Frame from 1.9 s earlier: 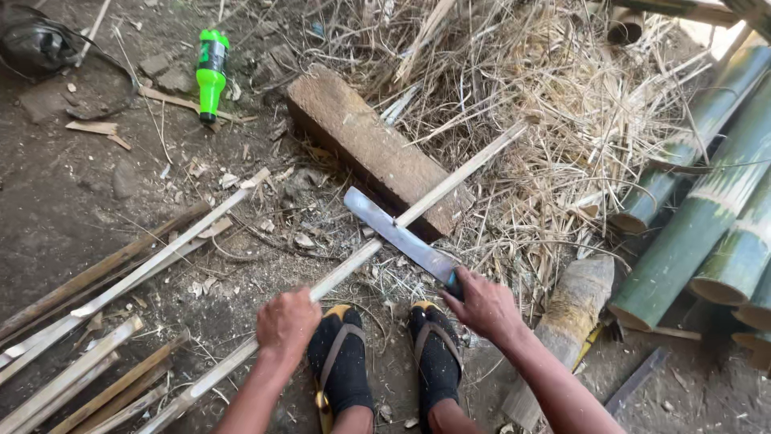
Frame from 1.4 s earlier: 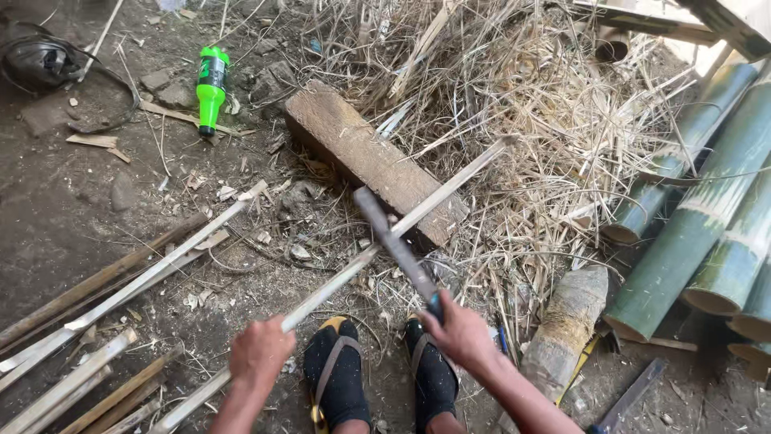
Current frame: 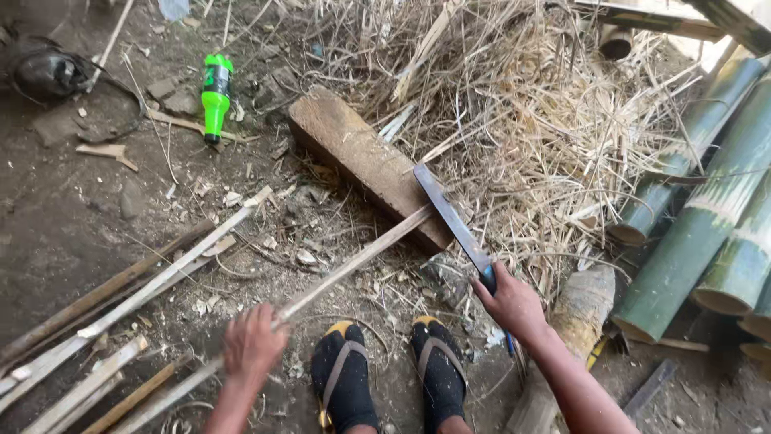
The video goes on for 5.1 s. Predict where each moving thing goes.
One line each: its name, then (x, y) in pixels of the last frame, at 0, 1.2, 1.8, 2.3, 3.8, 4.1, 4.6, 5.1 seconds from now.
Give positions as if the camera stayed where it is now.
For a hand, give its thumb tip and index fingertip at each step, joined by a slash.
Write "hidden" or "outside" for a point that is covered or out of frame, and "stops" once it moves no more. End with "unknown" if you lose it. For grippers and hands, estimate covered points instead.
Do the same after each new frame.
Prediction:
machete with blue-black handle: (458, 229) (434, 265) (466, 242) (444, 253) (537, 179) (391, 283) (441, 216) (526, 168)
long pale bamboo strip: (295, 309) (288, 204) (263, 280) (337, 284) (319, 297) (361, 277) (335, 291) (316, 306)
left hand: (276, 320)/(268, 310) (377, 175)/(386, 205) (337, 247)/(342, 247) (403, 282)/(399, 268) (258, 359)/(256, 358) (340, 301)/(336, 316) (316, 315)/(309, 337) (260, 364)/(257, 379)
right hand: (474, 278)/(496, 269) (458, 309)/(465, 294) (481, 312)/(489, 291) (458, 316)/(482, 290) (542, 224)/(558, 241) (439, 309)/(454, 303) (471, 262)/(485, 264) (534, 209)/(553, 228)

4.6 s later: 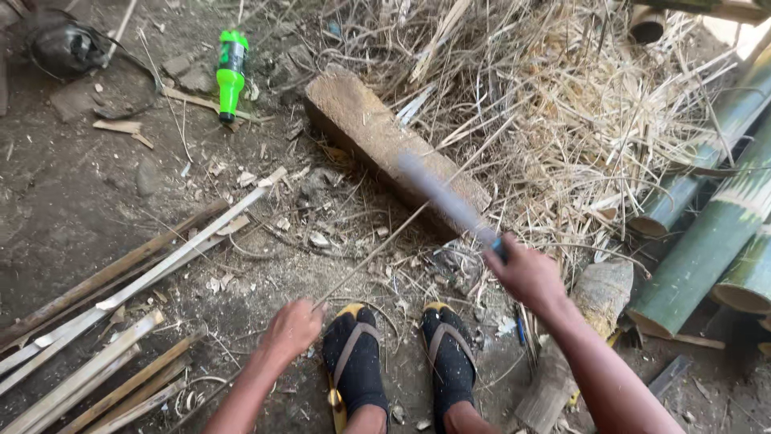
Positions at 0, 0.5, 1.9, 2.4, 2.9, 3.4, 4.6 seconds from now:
machete with blue-black handle: (453, 207) (544, 159) (424, 233) (467, 201) (493, 186) (540, 174) (425, 224)
long pale bamboo strip: (343, 280) (324, 294) (356, 271) (336, 279) (324, 293) (309, 301) (311, 297)
left hand: (324, 304)/(316, 325) (268, 350)/(265, 364) (313, 313)/(310, 322) (295, 323)/(289, 332) (286, 330)/(283, 345) (261, 347)/(252, 352) (322, 291)/(321, 303)
right hand: (482, 255)/(496, 258) (551, 202)/(569, 222) (454, 285)/(470, 283) (495, 254)/(511, 260) (497, 236)/(515, 244) (534, 223)/(545, 242) (457, 277)/(478, 278)

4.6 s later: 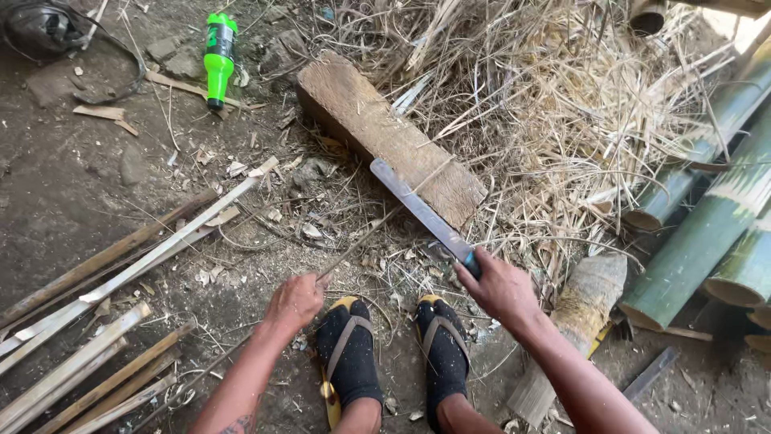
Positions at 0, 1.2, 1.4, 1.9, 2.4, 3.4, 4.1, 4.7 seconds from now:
machete with blue-black handle: (426, 217) (412, 271) (423, 236) (439, 223) (472, 190) (207, 296) (168, 331) (376, 229)
long pale bamboo strip: (307, 287) (319, 286) (313, 280) (314, 282) (293, 297) outside outside (259, 337)
long pale bamboo strip with nodes: (135, 271) (135, 271) (135, 271) (135, 271) (135, 271) (135, 271) (135, 271) (46, 291)
left hand: (318, 281)/(317, 294) (323, 286)/(319, 291) (330, 277)/(325, 284) (321, 282)/(318, 281) (307, 291)/(306, 300) (159, 395)/(152, 390) outside/(35, 431) (159, 249)/(154, 246)
right hand: (458, 272)/(478, 273) (464, 296)/(478, 277) (462, 281)/(480, 288) (488, 261)/(503, 264) (503, 247)/(520, 258) (275, 322)/(290, 293) (239, 377)/(259, 348) (403, 298)/(414, 276)

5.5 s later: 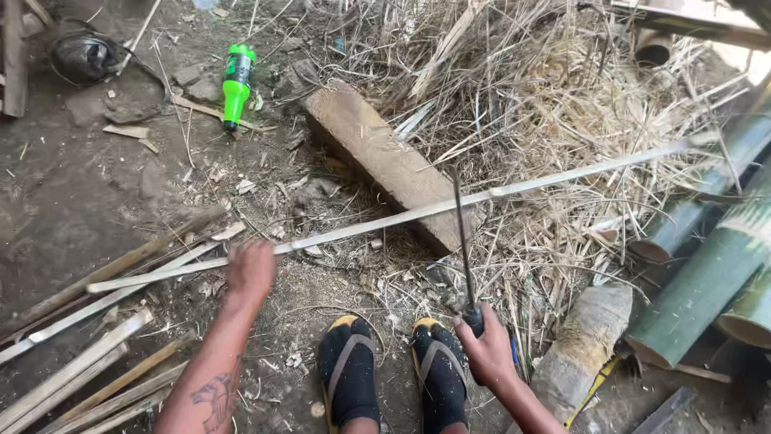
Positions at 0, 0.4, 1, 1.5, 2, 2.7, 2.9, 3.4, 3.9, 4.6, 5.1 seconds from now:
machete with blue-black handle: (464, 253) (462, 253) (504, 218) (457, 243) (423, 259) (449, 227) (389, 280) (455, 220) (504, 203) (466, 222) (449, 229)
long pale bamboo strip with nodes: (404, 217) (467, 208) (493, 185) (486, 190) (479, 190) (464, 197) (472, 197) (462, 197) (412, 227) (379, 252) (368, 255)
left hand: (269, 252)/(269, 255) (387, 277)/(375, 239) (360, 277)/(347, 276) (328, 288)/(322, 291) (319, 289)/(314, 289) (311, 290)/(304, 294) (306, 285)/(303, 288) (285, 287)/(281, 292) (260, 303)/(252, 301) (301, 285)/(301, 292) (316, 291)/(314, 281)
right hand: (457, 318)/(467, 315) (463, 319)/(486, 314) (508, 281)/(527, 283) (479, 305)/(489, 308) (474, 295)/(489, 289) (479, 287)/(487, 293) (451, 309)/(470, 297) (468, 292)/(481, 295) (511, 256)/(531, 263) (487, 278)/(496, 279) (472, 293)/(480, 296)

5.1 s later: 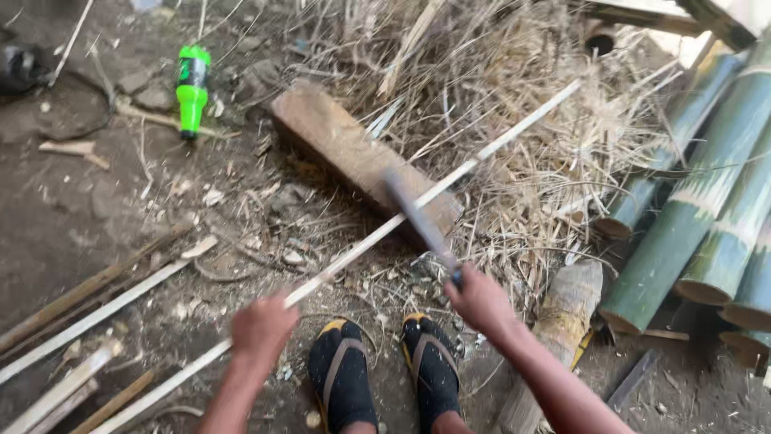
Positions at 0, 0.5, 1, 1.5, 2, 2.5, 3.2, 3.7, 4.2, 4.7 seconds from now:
machete with blue-black handle: (424, 227) (388, 263) (462, 208) (428, 225) (430, 235) (428, 223) (443, 217) (460, 208) (378, 271) (389, 276)
long pale bamboo strip with nodes: (343, 260) (353, 255) (351, 262) (334, 270) (326, 269) (341, 265) (318, 280) (317, 281) (336, 276) (325, 283)
left hand: (292, 303)/(288, 292) (272, 320)/(268, 321) (309, 298)/(304, 303) (276, 301)/(271, 299) (263, 308)/(260, 311) (282, 313)/(271, 299) (271, 307)/(273, 293) (259, 321)/(264, 307) (290, 321)/(285, 324) (267, 331)/(266, 320)
right hand: (451, 290)/(458, 291) (436, 307)/(452, 288) (474, 266)/(489, 270) (458, 285)/(466, 287) (463, 296)/(471, 293) (456, 276)/(473, 270) (464, 277)/(476, 282) (470, 272)/(477, 276) (423, 318)/(437, 302) (451, 313)/(456, 304)

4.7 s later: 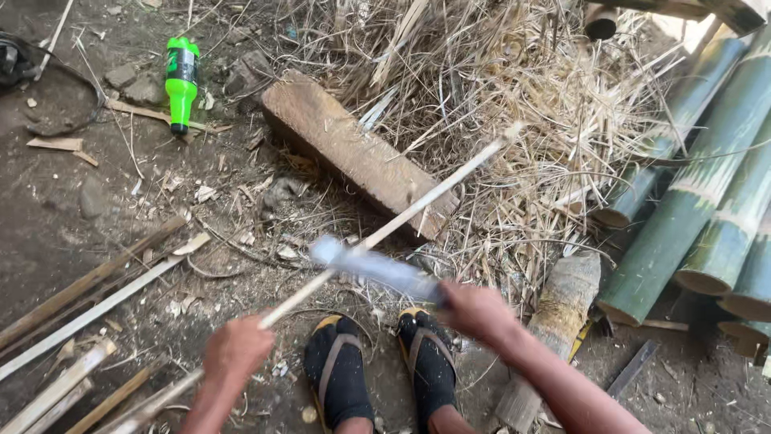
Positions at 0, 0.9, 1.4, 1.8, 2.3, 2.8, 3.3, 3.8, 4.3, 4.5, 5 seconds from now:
machete with blue-black handle: (383, 272) (434, 219) (446, 215) (447, 222) (416, 234) (430, 230) (433, 229) (452, 232) (465, 245) (467, 244) (478, 242)
long pale bamboo strip with nodes: (319, 281) (313, 286) (286, 298) (252, 266) (258, 153) (251, 190) (248, 275) (336, 261) (285, 260) (329, 229) (414, 173)
left hand: (261, 330)/(260, 318) (278, 303)/(275, 302) (311, 322)/(277, 301) (331, 230)/(343, 224) (393, 200)/(380, 185) (379, 214)/(369, 199) (328, 247)/(327, 237) (370, 212)/(389, 214) (229, 329)/(220, 302) (279, 270)/(285, 275) (303, 272)/(295, 248)
right hand: (446, 310)/(451, 300) (461, 279)/(476, 280) (469, 274)/(486, 267) (460, 285)/(475, 282) (440, 307)/(453, 294) (447, 297)/(460, 283) (453, 293)/(460, 286) (439, 282)/(444, 282) (445, 296)/(448, 296) (446, 297)/(450, 296) (458, 301)/(467, 294)

